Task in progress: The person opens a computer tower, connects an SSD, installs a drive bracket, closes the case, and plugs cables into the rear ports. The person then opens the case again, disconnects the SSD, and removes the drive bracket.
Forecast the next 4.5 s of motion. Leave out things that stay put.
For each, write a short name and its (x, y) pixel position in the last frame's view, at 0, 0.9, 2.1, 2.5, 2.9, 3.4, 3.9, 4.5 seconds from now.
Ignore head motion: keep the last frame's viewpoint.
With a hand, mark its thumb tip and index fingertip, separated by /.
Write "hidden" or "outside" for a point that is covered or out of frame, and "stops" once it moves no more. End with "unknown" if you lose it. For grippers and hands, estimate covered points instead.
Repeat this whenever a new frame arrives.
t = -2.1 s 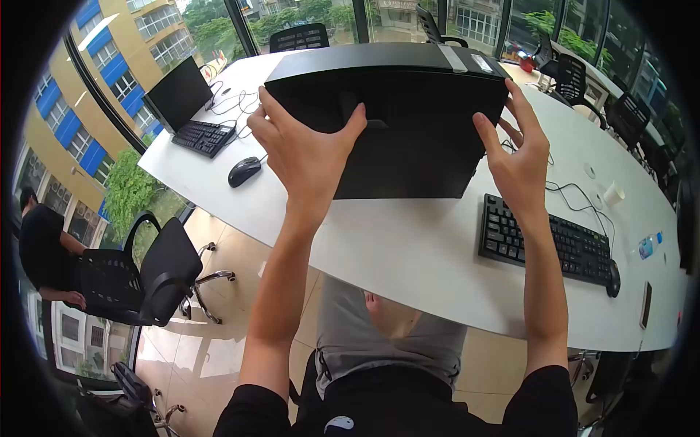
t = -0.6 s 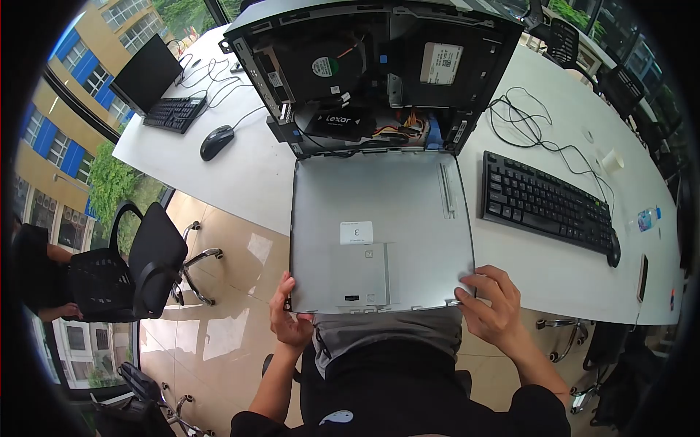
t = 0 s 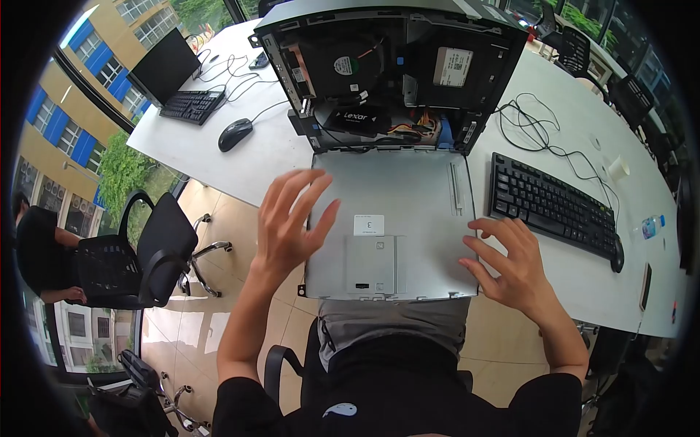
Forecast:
black Lexar SSD: (358, 118) (384, 167) (359, 208) (332, 195) (351, 198) stops
multicolored SATA power cable: (407, 128) (421, 132) (411, 147) (417, 142) stops
left hand: (331, 201)/(329, 177) (372, 184)/(392, 167) (348, 217)/(366, 212) (322, 208)/(342, 197) (344, 215)/(362, 203) (372, 136)/(363, 103) (438, 72)/(403, 44) (426, 67)/(396, 42)
right hand: (465, 262)/(471, 243) (422, 168)/(413, 150) (399, 203)/(394, 191) (405, 186)/(400, 165) (433, 172)/(434, 161) (544, 66)/(539, 56) (508, 71)/(510, 71) (513, 73)/(508, 72)

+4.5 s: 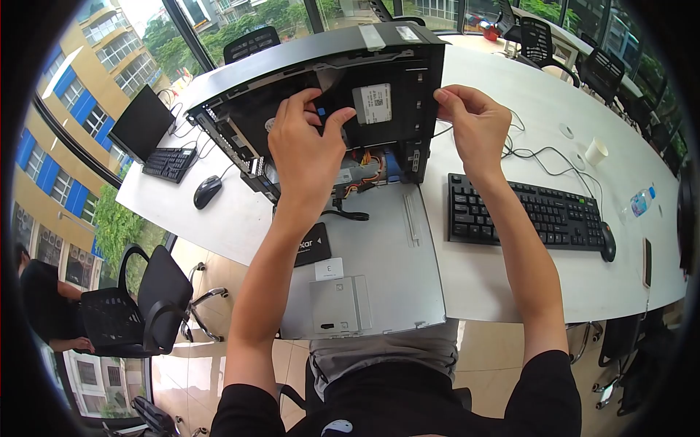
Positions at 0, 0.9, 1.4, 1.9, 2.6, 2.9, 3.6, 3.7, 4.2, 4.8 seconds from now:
black drive bracket with white label: (372, 105) (373, 105) (368, 107) (354, 118) (362, 259) (378, 260) (369, 248) (368, 246) (327, 253) (327, 253)
black SATA data cable: (346, 214) (346, 214) (346, 214) (346, 214) (346, 214) (346, 214) (328, 188) (329, 190) (328, 199) (294, 220)
left hand: (346, 111)/(314, 93) (350, 111)/(314, 95) (344, 110)/(311, 96) (330, 121)/(308, 104) (343, 247)/(336, 234) (348, 241)/(341, 229) (323, 199)/(317, 191) (324, 201)/(317, 193) (320, 208)/(316, 198) (305, 258)/(297, 228)
right hand: (441, 91)/(437, 91) (436, 91)/(439, 87) (436, 92)/(437, 86) (439, 88)/(434, 81) (409, 295)/(373, 210) (415, 298)/(389, 223) (407, 281)/(380, 220) (406, 280)/(378, 221) (366, 250)/(356, 196) (339, 210)/(327, 198)

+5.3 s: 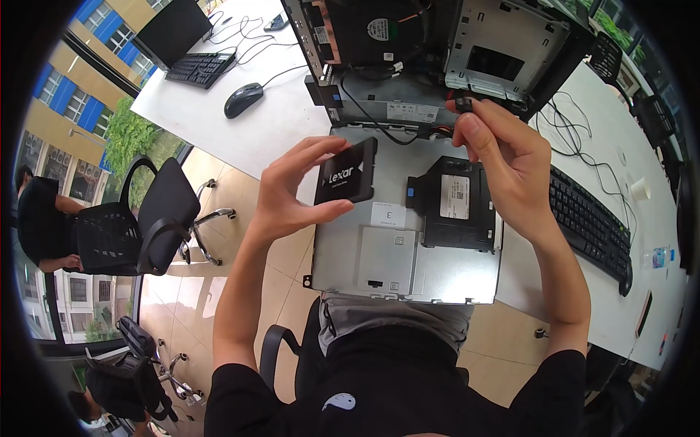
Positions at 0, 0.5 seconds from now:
black SATA data cable: (402, 140) (407, 156)
left hand: (348, 207)/(345, 141) (339, 204)/(355, 127)
right hand: (459, 124)/(457, 130) (420, 172)/(433, 178)

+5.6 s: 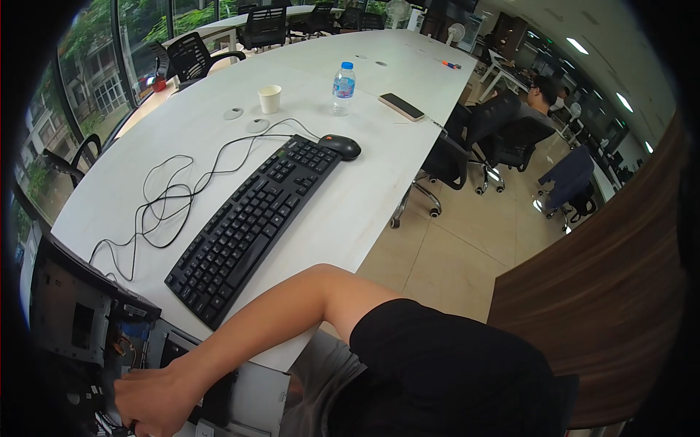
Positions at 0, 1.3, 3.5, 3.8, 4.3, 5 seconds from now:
black SATA data cable: hidden outside hidden hidden hidden (129, 418)

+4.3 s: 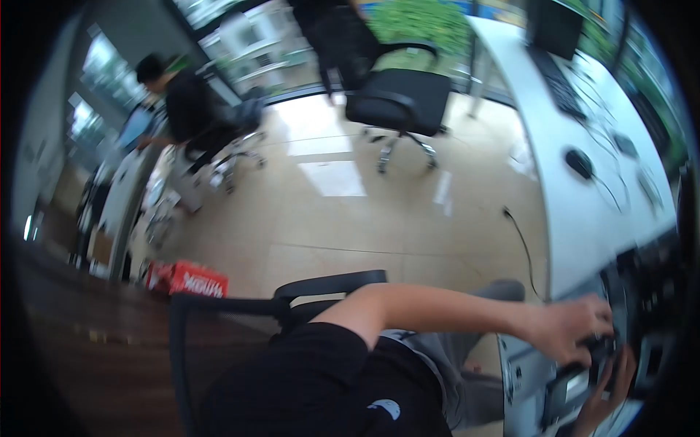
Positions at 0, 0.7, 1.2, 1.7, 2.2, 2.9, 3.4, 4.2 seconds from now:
black Lexar SSD: (596, 344) (614, 313) (608, 316) (613, 319) (612, 323) (616, 325) (614, 335) (614, 336)
black SATA data cable: hidden (626, 325) (625, 339) hidden hidden (626, 340) (621, 344) (630, 291)
left hand: (578, 364)/(605, 334) (606, 326)/(618, 295) (600, 340)/(622, 305) (607, 341)/(624, 306) (607, 346)/(624, 310) (607, 344)/(625, 318) (601, 350)/(626, 328) (598, 351)/(626, 335)
right hand: (613, 364)/(628, 341) (628, 371)/(633, 366) (605, 367)/(620, 355) (608, 375)/(625, 362) (616, 373)/(629, 364) (619, 374)/(627, 364) (615, 371)/(623, 361) (610, 370)/(622, 359)

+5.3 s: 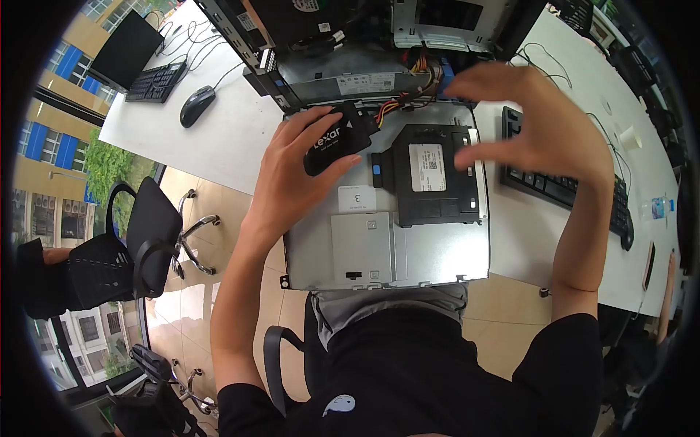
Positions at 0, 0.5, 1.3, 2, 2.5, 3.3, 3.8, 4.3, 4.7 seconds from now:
black Lexar SSD: (334, 139) (345, 135) (330, 71) (341, 71) stops
black drive bracket with white label: (430, 173) (431, 172) (430, 170) (496, 112) (461, 11) outside outside stops
black SATA data cable: (301, 106) (290, 86) (346, 108) stops
left hand: (349, 159)/(338, 117) (349, 160)/(345, 108) (323, 98)/(330, 73) (349, 99)/(334, 74) (356, 45)/outside (381, 25)/outside (404, 19)/outside (404, 12)/outside (327, 108)/(330, 75)
right hand: (468, 154)/(459, 86) (459, 223)/(449, 133) (451, 227)/(441, 140) (506, 184)/(521, 86) (483, 83)/outside (466, 62)/outside (520, 23)/outside (524, 22)/outside (573, 39)/(564, 15)

